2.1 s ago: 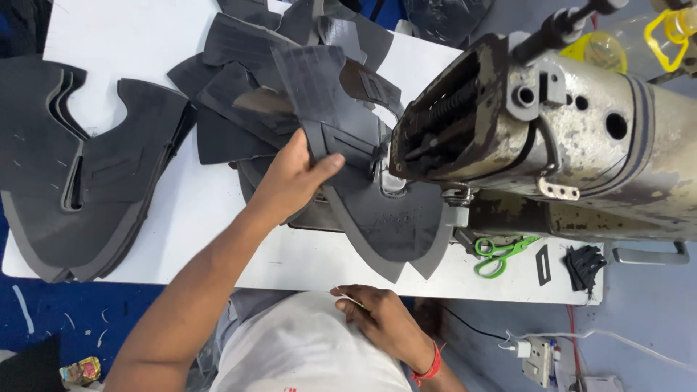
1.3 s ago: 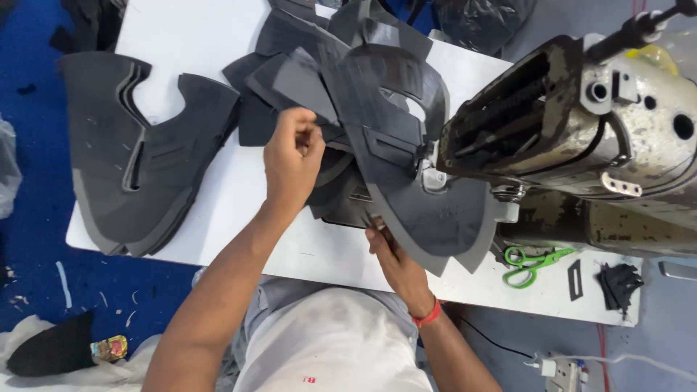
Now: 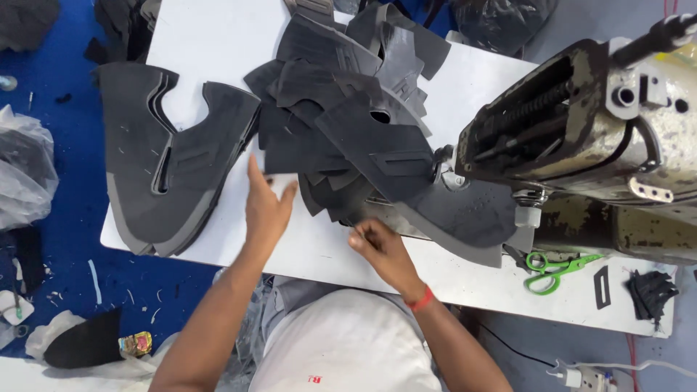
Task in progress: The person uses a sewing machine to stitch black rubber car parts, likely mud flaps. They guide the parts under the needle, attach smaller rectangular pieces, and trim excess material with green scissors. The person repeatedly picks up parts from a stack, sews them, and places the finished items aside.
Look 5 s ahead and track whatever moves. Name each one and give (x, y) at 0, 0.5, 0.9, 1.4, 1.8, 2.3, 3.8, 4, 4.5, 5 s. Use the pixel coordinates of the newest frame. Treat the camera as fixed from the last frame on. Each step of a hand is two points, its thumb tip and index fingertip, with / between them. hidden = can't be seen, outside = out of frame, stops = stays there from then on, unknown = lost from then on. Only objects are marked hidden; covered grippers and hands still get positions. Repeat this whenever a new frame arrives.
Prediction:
green thread snips: (360, 232) (399, 252) (400, 250) (404, 250) (399, 278) (458, 234) (466, 219) (492, 238) (472, 235) (476, 219)
pile of black rubber panels: (332, 82) (362, 69) (379, 54) (400, 31) hidden hidden hidden hidden hidden hidden
black U-shaped rubber panel: (414, 180) (414, 180) (414, 180) (414, 180) (414, 180) (413, 200) (417, 167) (409, 154) (394, 208) (398, 208)
left hand: (297, 182)/(252, 155) (337, 150)/(322, 146) (339, 147)/(314, 131) (361, 58)/(359, 64) (362, 46)/(356, 25) (431, 189)/(428, 161) (427, 160)/(428, 122) (410, 158)/(396, 167) (424, 194)/(419, 153) (417, 200)/(408, 154)
right hand: (353, 236)/(358, 240) (385, 253)/(387, 263) (386, 252)/(389, 262) (389, 252)/(391, 262) (384, 271)/(385, 265) (454, 217)/(450, 191) (473, 210)/(463, 178) (493, 223)/(491, 200) (441, 223)/(453, 193) (451, 209)/(458, 187)

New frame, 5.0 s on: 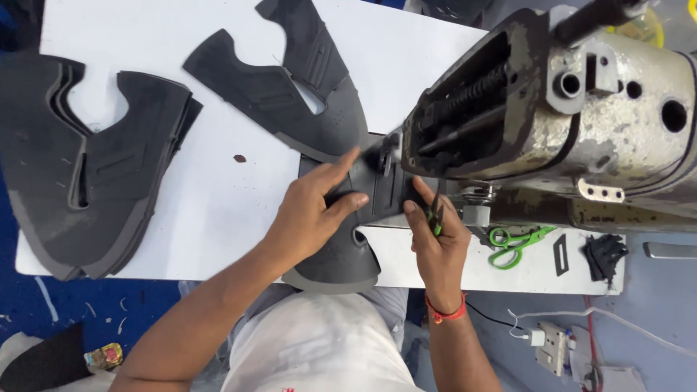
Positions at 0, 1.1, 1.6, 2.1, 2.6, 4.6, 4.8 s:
green thread snips: (436, 216) hidden (458, 222) (421, 235) (443, 208) (464, 245) (473, 259)
black U-shaped rubber panel: (354, 207) (351, 171) (377, 173) (366, 177) (359, 161) (371, 108) (371, 108)
black U-shaped rubber panel: (82, 169) (82, 169) (82, 169) (82, 169) (82, 169) (64, 178) (122, 271)
left hand: (368, 202)/(357, 149) (394, 132)/(428, 105) (383, 201)/(377, 176) (370, 182)/(369, 158) (364, 198)/(363, 139) (36, 171)/outside (118, 247)/(79, 226)
right hand: (408, 206)/(415, 181) (457, 170)/(463, 159) (433, 215)/(448, 188) (392, 230)/(401, 206) (416, 202)/(423, 182) (438, 241)/(443, 236) (444, 252)/(444, 248)

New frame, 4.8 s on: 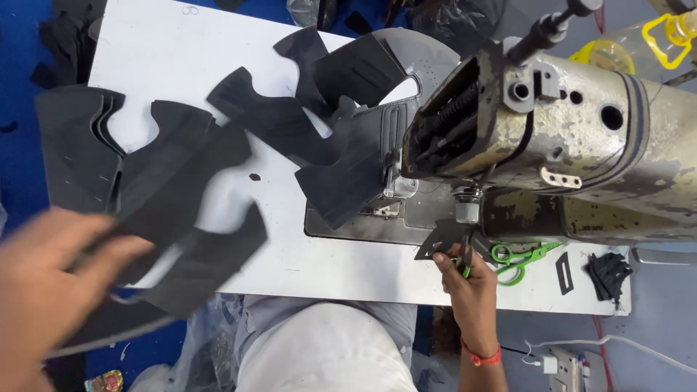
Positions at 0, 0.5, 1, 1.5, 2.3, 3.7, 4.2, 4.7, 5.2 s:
green thread snips: (465, 261) (494, 303) (433, 281) (457, 275) (429, 275) (401, 226) (407, 209) (412, 195) (493, 272)
black U-shaped rubber panel: (153, 250) (379, 260) (375, 265) (373, 261) (377, 258) (349, 226) (350, 211) (357, 196) (375, 184)
small black slotted piece: (440, 241) (450, 267) (392, 252) (380, 252) (382, 249) (366, 203) (369, 185) (378, 161) (357, 158)
left hand: (141, 244)/(109, 225) (380, 249)/(380, 209) (376, 245)/(384, 224) (380, 251)/(381, 235) (382, 250)/(382, 227) (368, 182)/(365, 182) (377, 191)/(361, 140) (374, 184)/(362, 127) (364, 177)/(349, 149)
right hand: (438, 255)/(438, 252) (459, 288)/(467, 273) (404, 275)/(413, 257) (431, 265)/(432, 256) (401, 273)/(403, 253) (373, 225)/(378, 201) (375, 209)/(386, 208) (382, 190)/(398, 191) (462, 242)/(474, 242)

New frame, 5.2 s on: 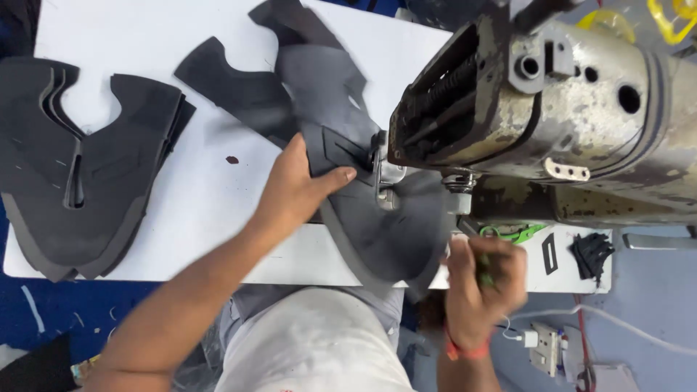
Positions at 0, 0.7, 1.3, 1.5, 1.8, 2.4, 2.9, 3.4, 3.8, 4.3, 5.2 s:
green thread snips: (485, 274) (368, 285) (344, 233) (300, 190) (276, 165) (298, 240) (410, 215) (409, 210) (412, 193) (452, 225) (430, 199)
black U-shaped rubber panel: (305, 49) (305, 49) (241, 100) (221, 121) (217, 120) (254, 22) (270, 30) stops
black U-shaped rubber panel: (365, 180) (360, 172) (360, 172) (360, 172) (360, 172) (360, 172) (358, 200) (358, 184) (359, 166) (325, 159) (348, 212)
small black slotted piece: (346, 152) (343, 153) (343, 153) (343, 153) (343, 153) (343, 153) (357, 182) (363, 170) (367, 152) (372, 167) (382, 193)
left hand: (355, 174)/(338, 143) (300, 169)/(281, 136) (280, 145)/(271, 134) (277, 163)/(265, 168) (270, 165)/(264, 158) (281, 115)/(278, 78) (369, 208)/(356, 158) (373, 192)/(354, 143) (362, 168)/(354, 121) (352, 194)/(349, 219) (362, 201)/(356, 152)
right hand: (454, 243)/(466, 244) (342, 291)/(347, 282) (343, 241)/(337, 240) (302, 199)/(305, 214) (285, 167)/(281, 189) (275, 250)/(283, 215) (386, 208)/(394, 184) (386, 203)/(396, 178) (391, 180)/(397, 180) (432, 209)/(436, 195) (406, 196)/(415, 173)

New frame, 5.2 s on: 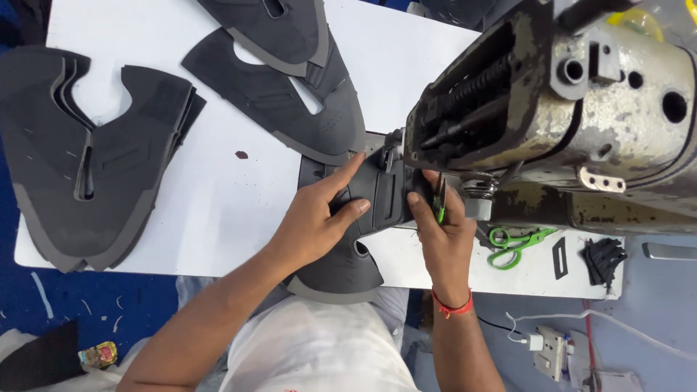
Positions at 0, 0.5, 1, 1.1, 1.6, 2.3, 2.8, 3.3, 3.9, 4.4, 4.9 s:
green thread snips: (439, 201) (435, 204) (440, 187) (443, 184) (448, 193) (455, 206) (418, 236) (433, 219) (440, 194) (476, 230) (456, 226)
black U-shaped rubber panel: (354, 212) (357, 204) (359, 185) (360, 177) (340, 174) (367, 173) (366, 179) (356, 173) (355, 151) (372, 107) (364, 123)
small black slotted piece: (389, 194) (388, 180) (389, 150) (392, 141) (396, 160) (403, 188) (391, 191) (390, 188) (388, 152) (392, 135) (397, 117)
left hand: (368, 204)/(362, 152) (366, 188)/(358, 140) (374, 155)/(374, 107) (376, 147)/(379, 98) (394, 134)/(422, 118) (384, 193)/(375, 173) (373, 173)/(371, 170) (369, 203)/(355, 141) (373, 161)/(369, 101) (379, 133)/(385, 78) (164, 132)/(154, 112)
right hand: (414, 198)/(425, 174) (412, 197)/(422, 176) (420, 174)/(417, 178) (421, 172)/(418, 175) (449, 170)/(456, 152) (435, 197)/(452, 183) (393, 230)/(410, 199) (409, 214)/(418, 193) (416, 181)/(412, 190) (461, 212)/(459, 209) (452, 223)/(459, 215)

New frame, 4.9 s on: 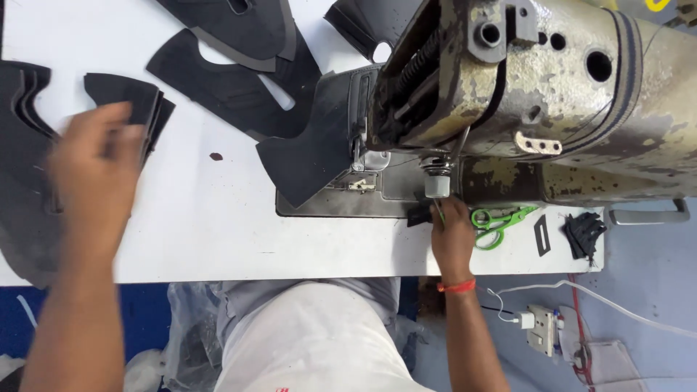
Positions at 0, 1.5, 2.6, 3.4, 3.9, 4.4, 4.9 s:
green thread snips: (439, 211) (478, 274) (413, 260) (421, 268) (395, 253) (379, 248) (391, 215)
black U-shaped rubber panel: (44, 174) (319, 266) (353, 251) (358, 255) (339, 245) (318, 227) (319, 211)
small black slotted piece: (420, 215) (453, 234) (371, 238) (368, 239) (350, 234) (336, 220) (343, 194)
left hand: (132, 136)/(120, 117) (273, 287)/(277, 262) (363, 242)/(368, 216) (362, 242)/(362, 221) (356, 216)/(343, 208) (341, 196)/(337, 191) (347, 166)/(339, 160)
right hand: (435, 209)/(441, 200) (458, 260)/(469, 245) (382, 257)/(391, 242) (391, 266)/(390, 247) (367, 257)/(367, 233) (346, 247)/(351, 219) (358, 212)/(360, 190)

